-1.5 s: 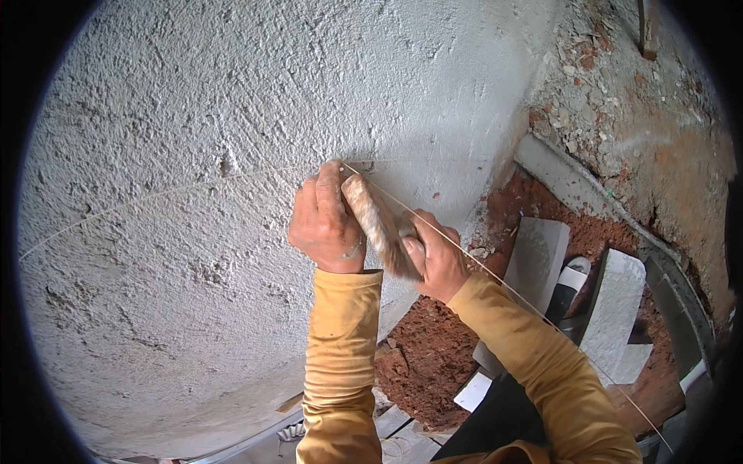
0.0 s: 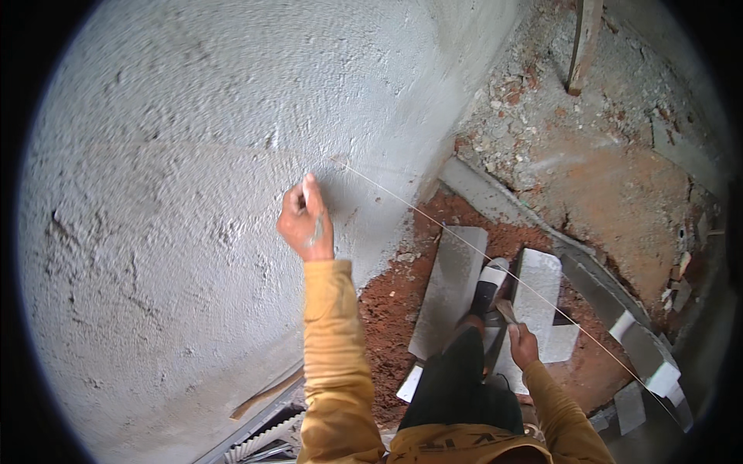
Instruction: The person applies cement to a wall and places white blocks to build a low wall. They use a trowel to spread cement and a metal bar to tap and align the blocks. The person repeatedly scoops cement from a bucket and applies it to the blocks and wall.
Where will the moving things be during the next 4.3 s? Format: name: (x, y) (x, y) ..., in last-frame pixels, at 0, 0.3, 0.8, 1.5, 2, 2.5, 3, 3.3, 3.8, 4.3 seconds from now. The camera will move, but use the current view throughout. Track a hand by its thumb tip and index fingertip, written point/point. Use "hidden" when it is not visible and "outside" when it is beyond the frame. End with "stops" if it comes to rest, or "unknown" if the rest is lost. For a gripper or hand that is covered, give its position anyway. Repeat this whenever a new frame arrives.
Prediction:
metal-handled hammer: (507, 316) (562, 350) (556, 363) (555, 382) (554, 373) (541, 401) (512, 436) (522, 436) (506, 461) (491, 442)
left hand: (312, 179)/(312, 187) (317, 157)/(322, 177) (338, 172)/(334, 171) (356, 157)/(362, 163) (344, 163)/(355, 158) (429, 230)/(419, 217) (603, 305)/(600, 277) (589, 382)/(596, 363) (588, 455)/(599, 442) (609, 457)/(617, 445)
right hand: (510, 327)/(514, 331) (561, 361)/(561, 367) (556, 376)/(555, 380) (553, 395)/(551, 402) (552, 388)/(550, 393) (535, 413)/(531, 417) (504, 442)/(498, 444) (512, 441)/(504, 443) (500, 460)/(496, 462) (482, 445)/(477, 445)

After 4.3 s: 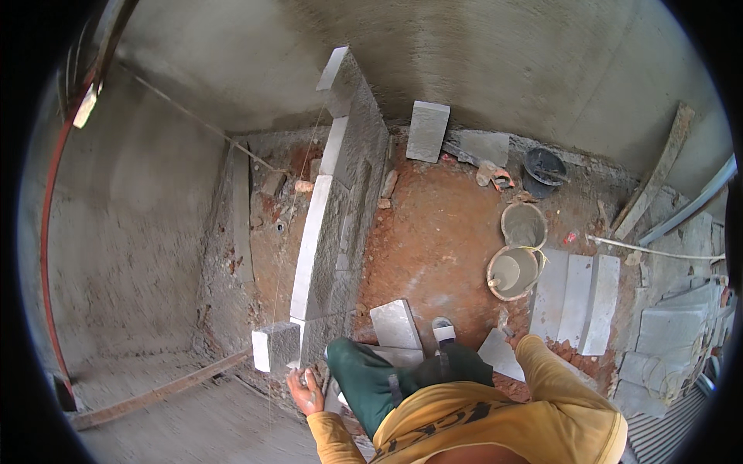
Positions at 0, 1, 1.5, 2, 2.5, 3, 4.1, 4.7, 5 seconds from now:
metal-handled hammer: (506, 328) (502, 316) hidden hidden hidden hidden (491, 238) (496, 274) (474, 310)
white concrete block: (337, 79) (337, 79) (337, 79) (337, 79) (337, 79) (341, 80) (249, 85) (393, 92) (447, 145)
left hand: (309, 372)/(302, 371) (344, 177)/(340, 179) (337, 151)/(336, 155) (312, 128)/(307, 128) (329, 125)/(310, 112) (352, 108)/(322, 112) (229, 88)/(209, 84) (369, 88)/(355, 71) (437, 153)/(435, 133)
right hand: (508, 341)/(517, 339) (495, 313)/(495, 322) (510, 228)/(517, 233) (524, 216)/(525, 222) (503, 234)/(504, 228) (504, 205)/(507, 204) (483, 247)/(486, 249) (487, 280)/(490, 290) (460, 315)/(462, 323)

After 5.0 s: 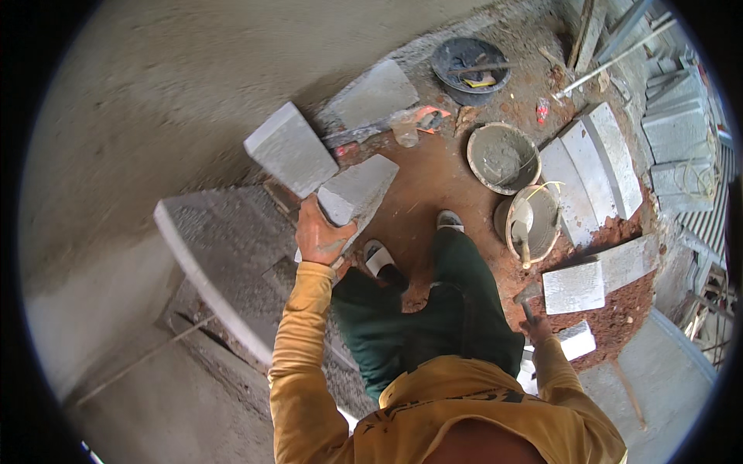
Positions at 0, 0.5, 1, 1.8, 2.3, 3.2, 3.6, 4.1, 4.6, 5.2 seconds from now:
metal-handled hammer: (527, 303) (478, 222) (419, 163) (440, 165) (423, 170) (427, 156) (412, 163) (425, 165) (430, 152) (423, 160)
white concrete block: (354, 200) (378, 171) (391, 190) (394, 182) stops
left hand: (351, 223)/(316, 194) (382, 182)/(360, 156) (377, 230)/(352, 211) (398, 192)/(382, 171) (405, 198)/(388, 177) (414, 206)/(396, 187) (412, 207)/(395, 187) (408, 203)/(389, 183) (410, 201)/(392, 182) (406, 198)/(386, 179)
right hand: (520, 322)/(525, 324) (470, 243)/(471, 240) (417, 187)/(420, 171) (444, 184)/(445, 182) (432, 181)/(436, 181) (429, 169)/(431, 175) (421, 169)/(425, 176) (434, 177)/(438, 183) (431, 172)/(433, 178) (430, 172)/(434, 178)

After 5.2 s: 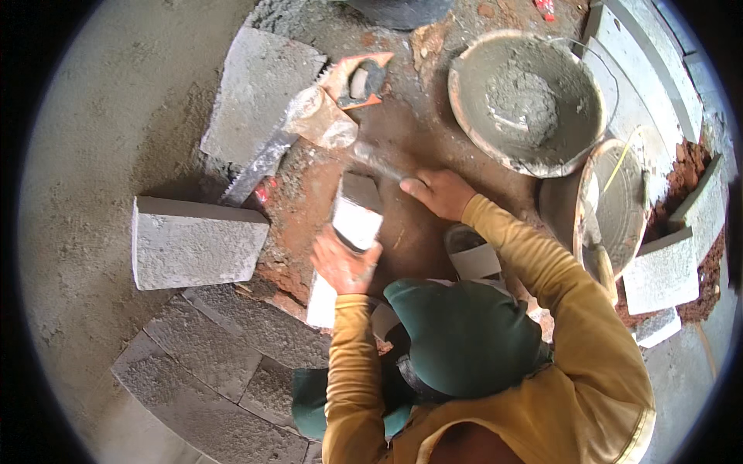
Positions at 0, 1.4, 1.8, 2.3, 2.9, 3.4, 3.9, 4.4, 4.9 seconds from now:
metal-handled hammer: (378, 162) (364, 169) (460, 202) (495, 225) stops
white concrete block: (351, 230) (327, 220) (322, 220) (330, 219) (331, 231) stops
wooden-handled trowel: (598, 248) (598, 248) (598, 248) (598, 248) (598, 235) (622, 210) (610, 226) stops
mortar bucket with wire handle: (526, 103) (526, 103) (526, 103) (526, 103) (526, 103) (526, 103) (545, 84) outside (552, 0)
left hand: (377, 241)/(329, 225) (352, 238)/(309, 217) (354, 233)/(300, 209) (367, 222)/(309, 206) (382, 213)/(315, 195) (464, 206)/(429, 172) (601, 28)/(583, 47) unknown
right hand: (400, 183)/(415, 183) (387, 180)/(403, 183) (465, 223)/(477, 216) (629, 227)/(628, 224) (601, 257)/(616, 246) (633, 247)/(634, 226) (620, 268)/(625, 249) (614, 281)/(622, 261) (613, 282)/(613, 269)

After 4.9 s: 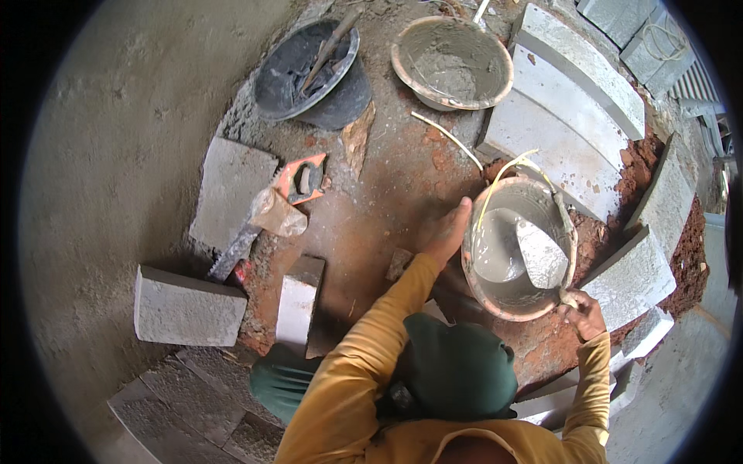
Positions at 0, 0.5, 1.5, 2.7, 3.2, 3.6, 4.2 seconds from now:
wooden-handled trowel: (546, 261) (479, 225) (409, 230) (408, 219) (205, 339) (136, 446) (130, 436)
cement bucket with yellow handle: (519, 248) (437, 209) (377, 202) stops
left hand: (462, 197)/(462, 206) (374, 134)/(368, 135) (323, 304)/(282, 283) (276, 425)/(242, 419) (321, 455)/(302, 444) outside outside/(367, 456)
right hand: (561, 310)/(561, 297) (498, 270)/(497, 256) (422, 233)/(422, 221) (454, 252)/(455, 234) (270, 362)/(252, 331) (140, 453)/(149, 445) (131, 440)/(126, 424)

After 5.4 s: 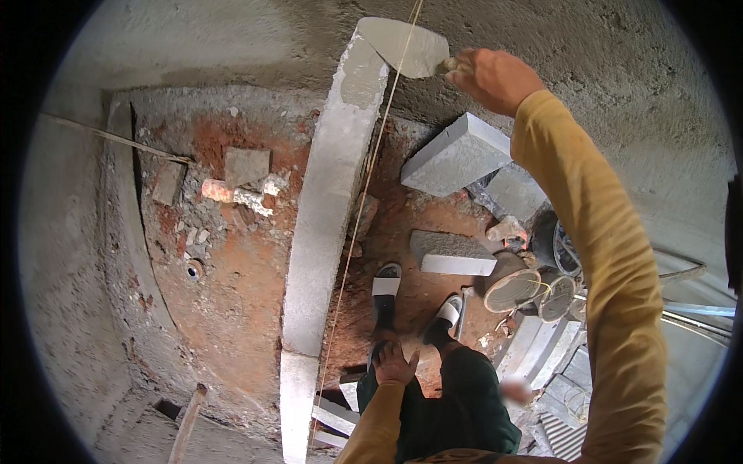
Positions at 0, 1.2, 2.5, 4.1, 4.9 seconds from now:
wooden-handled trowel: (412, 51) (520, 347) (466, 282) (439, 297) (400, 126)
cement bucket with yellow handle: (511, 287) (512, 286) (439, 298) (420, 307) (405, 319)
left hand: (418, 354)/(394, 342) (512, 284)/(507, 267) (420, 326)/(421, 323) (410, 341)/(407, 343) (391, 351)/(391, 349)
right hand: (450, 74)/(462, 62) (514, 370)/(518, 368) (488, 328)/(494, 307) (453, 318)/(456, 300) (407, 108)/(388, 129)

